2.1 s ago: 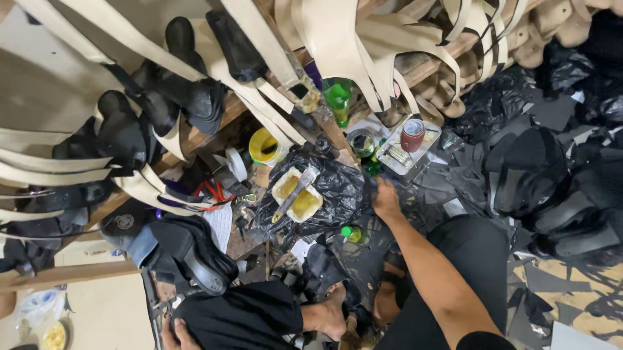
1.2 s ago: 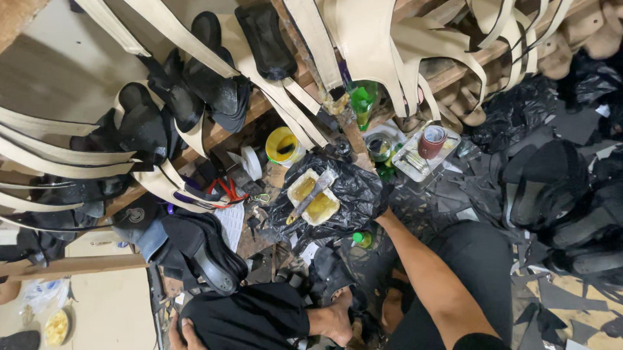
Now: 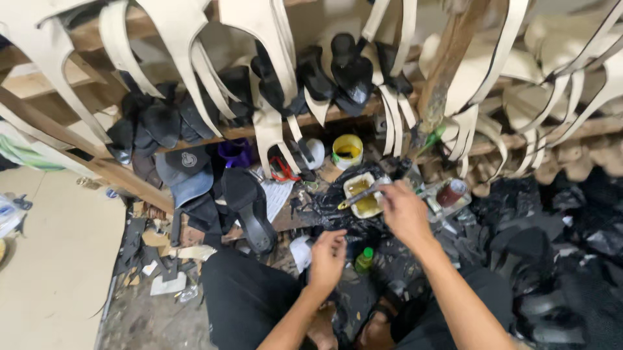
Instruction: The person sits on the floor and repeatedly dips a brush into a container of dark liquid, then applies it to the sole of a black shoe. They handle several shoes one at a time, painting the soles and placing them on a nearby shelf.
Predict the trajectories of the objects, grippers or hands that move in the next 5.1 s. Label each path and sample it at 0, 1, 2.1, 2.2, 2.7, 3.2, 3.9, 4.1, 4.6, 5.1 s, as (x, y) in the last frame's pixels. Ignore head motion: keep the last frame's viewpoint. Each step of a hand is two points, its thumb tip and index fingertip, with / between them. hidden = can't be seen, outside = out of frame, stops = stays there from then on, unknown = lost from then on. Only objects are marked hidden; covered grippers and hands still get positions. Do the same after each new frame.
glue brush with yellow-tipped handle: (364, 193) (398, 184) (414, 188) (410, 187) (454, 211) (464, 250) (458, 252) (461, 249) (423, 197) (380, 172)
black plastic bag: (358, 209) (364, 198) (374, 196) (373, 196) (378, 198) (372, 208) stops
black heeled shoe sole: (248, 210) (248, 210) (248, 210) (248, 210) (248, 210) (248, 210) (251, 194) (254, 204) (243, 275) (281, 293)
left hand: (342, 243)/(343, 232) (366, 210)/(349, 193) (384, 208)/(353, 188) (387, 207)/(352, 187) (385, 198)/(349, 187) (350, 234)/(338, 208) (264, 204)/(238, 196) (241, 216)/(234, 205) (219, 284)/(235, 264) (259, 295)/(274, 272)
right hand: (385, 202)/(381, 192) (391, 187)/(390, 179) (402, 182)/(402, 176) (399, 182)/(400, 175) (443, 207)/(442, 201) (456, 248)/(455, 238) (448, 246)/(442, 235) (456, 239)/(443, 230) (407, 196)/(404, 191) (373, 183)/(383, 178)

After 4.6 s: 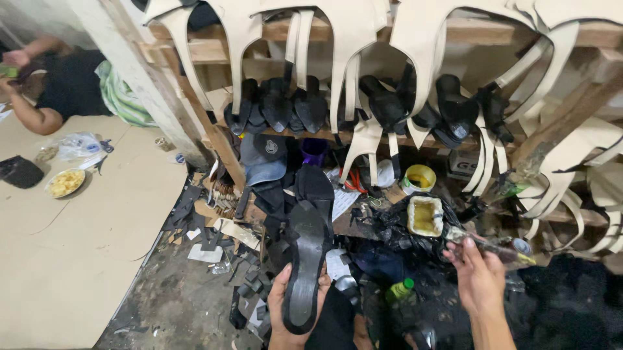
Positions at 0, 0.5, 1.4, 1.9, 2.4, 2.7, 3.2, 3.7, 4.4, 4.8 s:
glue brush with yellow-tipped handle: (489, 247) (445, 212) (483, 207) (445, 303) (448, 301) (451, 294) (441, 319) (457, 298) (444, 326) (438, 338)
black heeled shoe sole: (306, 264) (333, 292) (355, 287) (387, 269) (391, 263) (396, 258) (393, 250) (402, 251) (400, 250) (412, 260)
left hand: (286, 264)/(304, 252) (315, 287)/(332, 271) (337, 283)/(356, 267) (367, 264)/(387, 244) (372, 261)/(393, 238) (372, 255)/(396, 237) (367, 246)/(391, 228) (380, 250)/(400, 228) (379, 245)/(400, 224) (388, 250)/(416, 239)
right hand: (469, 242)/(466, 236) (434, 221)/(444, 219) (462, 218)/(466, 213) (412, 291)/(420, 276) (417, 285)/(424, 272) (419, 284)/(423, 269) (406, 311)/(406, 296) (424, 288)/(427, 273) (407, 314)/(408, 299) (422, 332)/(406, 306)

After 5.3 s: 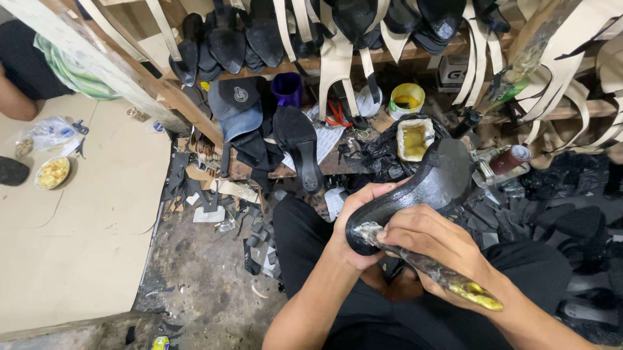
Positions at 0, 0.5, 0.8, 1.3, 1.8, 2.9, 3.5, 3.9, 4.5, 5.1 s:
glue brush with yellow-tipped handle: (430, 267) (518, 188) (484, 159) (458, 135) (436, 128) (460, 189) (435, 206) (426, 224) (504, 167) (424, 138)
black heeled shoe sole: (414, 194) (399, 207) (386, 196) (339, 215) (338, 236) (392, 229) (386, 223) (379, 219) (361, 201) (339, 219)
left hand: (386, 186)/(416, 179) (367, 179)/(395, 190) (334, 166)/(390, 170) (316, 193)/(340, 176) (313, 210)/(347, 206) (372, 215)/(388, 183) (359, 210)/(380, 184) (350, 206)/(375, 183) (351, 195)/(347, 165) (311, 205)/(340, 187)
right hand: (405, 254)/(389, 234) (453, 213)/(443, 200) (472, 168)/(456, 166) (439, 144)/(439, 138) (426, 144)/(433, 143) (419, 176)/(431, 161) (403, 194)/(407, 180) (393, 217)/(397, 202) (453, 184)/(447, 171) (417, 145)/(429, 145)

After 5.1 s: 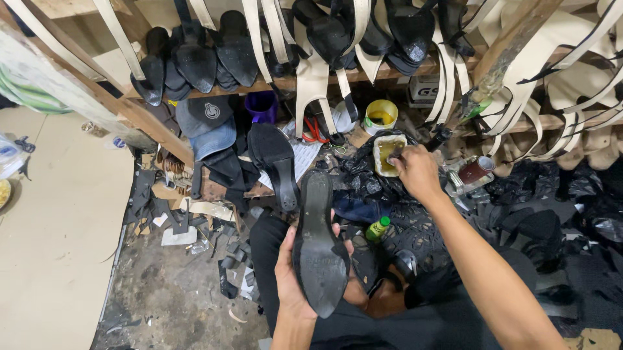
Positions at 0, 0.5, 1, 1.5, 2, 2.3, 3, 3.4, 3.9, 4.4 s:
glue brush with yellow-tipped handle: (397, 155) (421, 147) (425, 226) (427, 189) (422, 230) (406, 264) (417, 226) (414, 322) (451, 252) (455, 178)
black heeled shoe sole: (319, 244) (339, 236) (361, 232) (372, 238) (365, 237) (357, 236) (354, 233) (337, 224) (337, 213) (365, 229)
left hand: (290, 231)/(319, 211) (313, 224)/(332, 201) (339, 229)/(347, 190) (349, 229)/(360, 187) (337, 217)/(354, 190) (330, 209)/(355, 203) (327, 202)/(348, 200) (309, 192)/(343, 203) (316, 187)/(347, 192) (313, 204)/(352, 196)
right hand: (391, 161)/(402, 161) (409, 160)/(416, 159) (395, 228)/(391, 213) (400, 207)/(392, 198) (388, 244)/(384, 228) (370, 266)/(372, 250) (380, 240)/(377, 226) (360, 305)/(353, 286) (413, 269)/(401, 250) (452, 184)/(418, 170)

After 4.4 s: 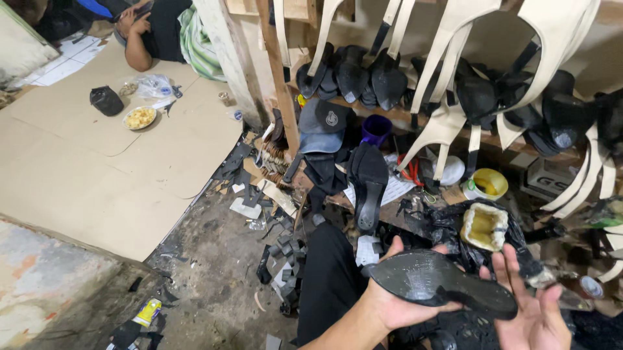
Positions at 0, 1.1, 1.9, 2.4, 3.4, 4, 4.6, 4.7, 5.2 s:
glue brush with yellow-tipped handle: (565, 282) (534, 237) (543, 235) (542, 269) (503, 331) (562, 268) outside outside outside
black heeled shoe sole: (440, 284) (372, 285) (403, 299) (435, 310) (423, 310) (442, 319) (422, 305) (420, 301) (434, 292)
left hand: (396, 237)/(441, 247) (362, 246)/(393, 240) (390, 266)/(415, 260) (424, 292)/(441, 261) (425, 276)/(443, 254) (440, 289)/(463, 262) (418, 265)/(440, 246) (414, 260)/(437, 245) (423, 246)/(453, 239)
right hand: (561, 286)/(518, 256) (514, 239)/(520, 235) (514, 244)/(516, 243) (508, 263)/(507, 251) (473, 313)/(476, 296) (514, 272)/(511, 261) (446, 334)/(451, 308) (446, 346)/(444, 315) outside/(434, 335)

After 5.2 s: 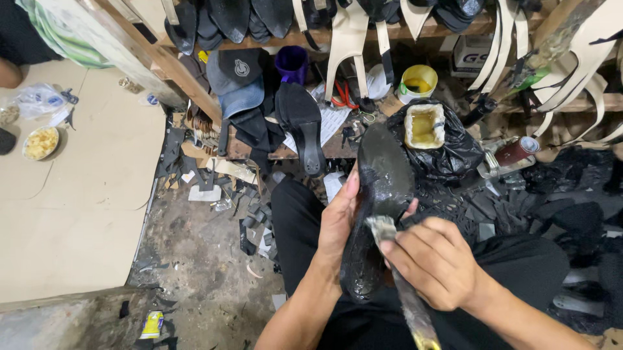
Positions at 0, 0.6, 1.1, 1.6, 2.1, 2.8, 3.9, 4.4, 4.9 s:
glue brush with yellow-tipped handle: (407, 290) (454, 187) (463, 136) (423, 231) (398, 242) (467, 196) hidden hidden (466, 198)
black heeled shoe sole: (376, 212) (377, 215) (381, 219) (364, 209) (364, 201) (357, 189) outside outside outside
left hand: (352, 172)/(380, 153) (364, 187)/(386, 157) (364, 195)/(394, 165) (345, 187)/(373, 168) (344, 170)/(371, 161) (333, 160)/(358, 147) outside outside (213, 38)/(193, 17)
right hand: (386, 273)/(382, 255) (412, 196)/(411, 184) (422, 156)/(422, 143) (393, 235)/(390, 219) (383, 233)/(384, 211) (429, 210)/(421, 199) unknown

